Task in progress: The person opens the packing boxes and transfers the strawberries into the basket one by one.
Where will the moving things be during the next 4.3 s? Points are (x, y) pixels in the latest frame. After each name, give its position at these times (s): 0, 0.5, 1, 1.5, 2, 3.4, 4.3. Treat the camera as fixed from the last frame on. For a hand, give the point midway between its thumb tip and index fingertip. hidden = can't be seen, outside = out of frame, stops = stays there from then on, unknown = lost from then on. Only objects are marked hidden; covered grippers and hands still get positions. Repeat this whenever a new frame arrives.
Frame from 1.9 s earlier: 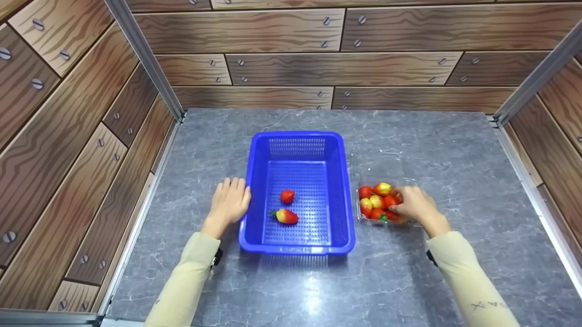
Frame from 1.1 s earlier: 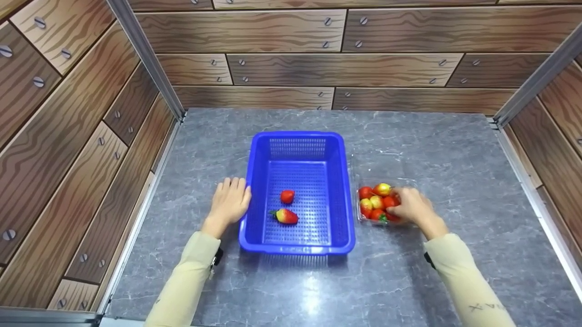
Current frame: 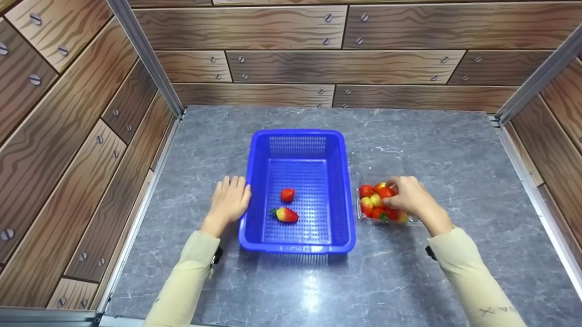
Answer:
round red strawberry: (386, 193) (368, 182) (337, 182) (318, 189) (307, 188) hidden hidden
right hand: (390, 198) (372, 189) (342, 188) (324, 195) (316, 195) (316, 198) (313, 201)

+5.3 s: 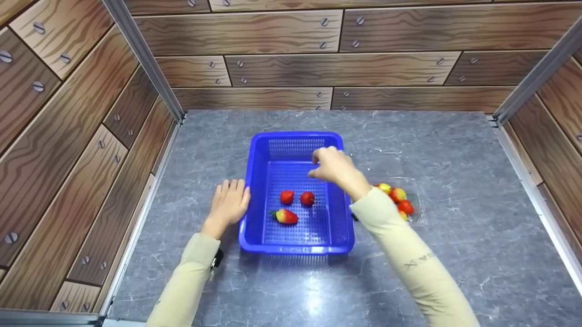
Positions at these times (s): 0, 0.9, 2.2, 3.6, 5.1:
long red and yellow strawberry: (384, 188) (384, 188) (381, 190) (383, 190) (359, 173)
right hand: (321, 174) (380, 177) (389, 195) (392, 195) (366, 178)

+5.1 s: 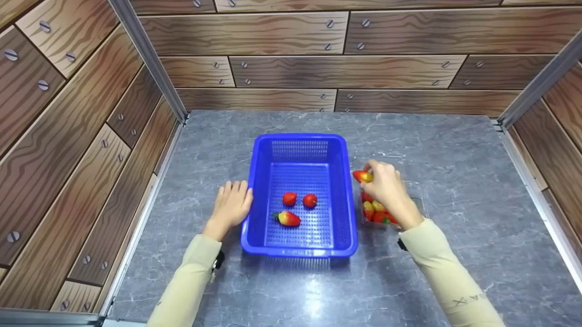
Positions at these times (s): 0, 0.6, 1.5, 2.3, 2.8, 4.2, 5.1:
long red and yellow strawberry: (363, 176) (339, 183) (318, 208) (313, 222) (311, 226) stops
right hand: (370, 181) (346, 188) (329, 212) (323, 224) (317, 225) (318, 226) (344, 193)

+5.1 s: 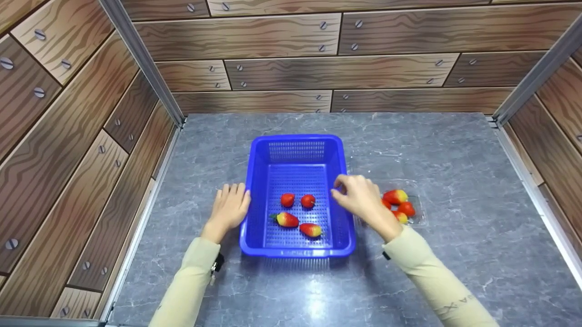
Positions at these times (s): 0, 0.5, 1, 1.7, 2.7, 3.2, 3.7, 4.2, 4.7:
long red and yellow strawberry: (396, 197) hidden hidden (392, 197) (389, 196) (392, 195) (390, 191) (381, 180) (360, 168)
right hand: (341, 193) (371, 188) (392, 191) (401, 200) (399, 201) (400, 201) (397, 196) (389, 186) (367, 174)

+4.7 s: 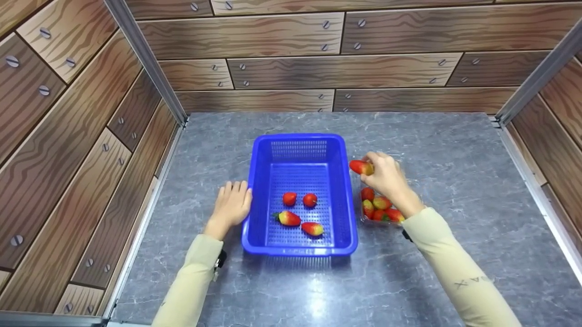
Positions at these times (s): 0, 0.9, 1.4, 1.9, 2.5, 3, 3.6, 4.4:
long red and yellow strawberry: (362, 167) (331, 160) (317, 162) (313, 162) (315, 169) (314, 177) (313, 181) (311, 182)
right hand: (369, 173) (340, 166) (327, 168) (323, 168) (325, 173) (327, 179) (326, 184) (320, 187)

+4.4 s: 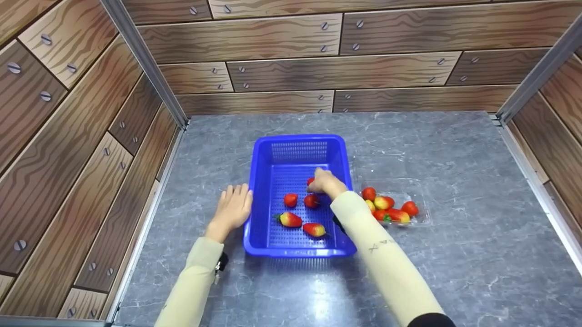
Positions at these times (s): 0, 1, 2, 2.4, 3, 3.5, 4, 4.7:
right hand: (321, 188) (332, 169) (371, 172) (384, 184) (387, 201) (386, 203) (388, 203) (394, 202)

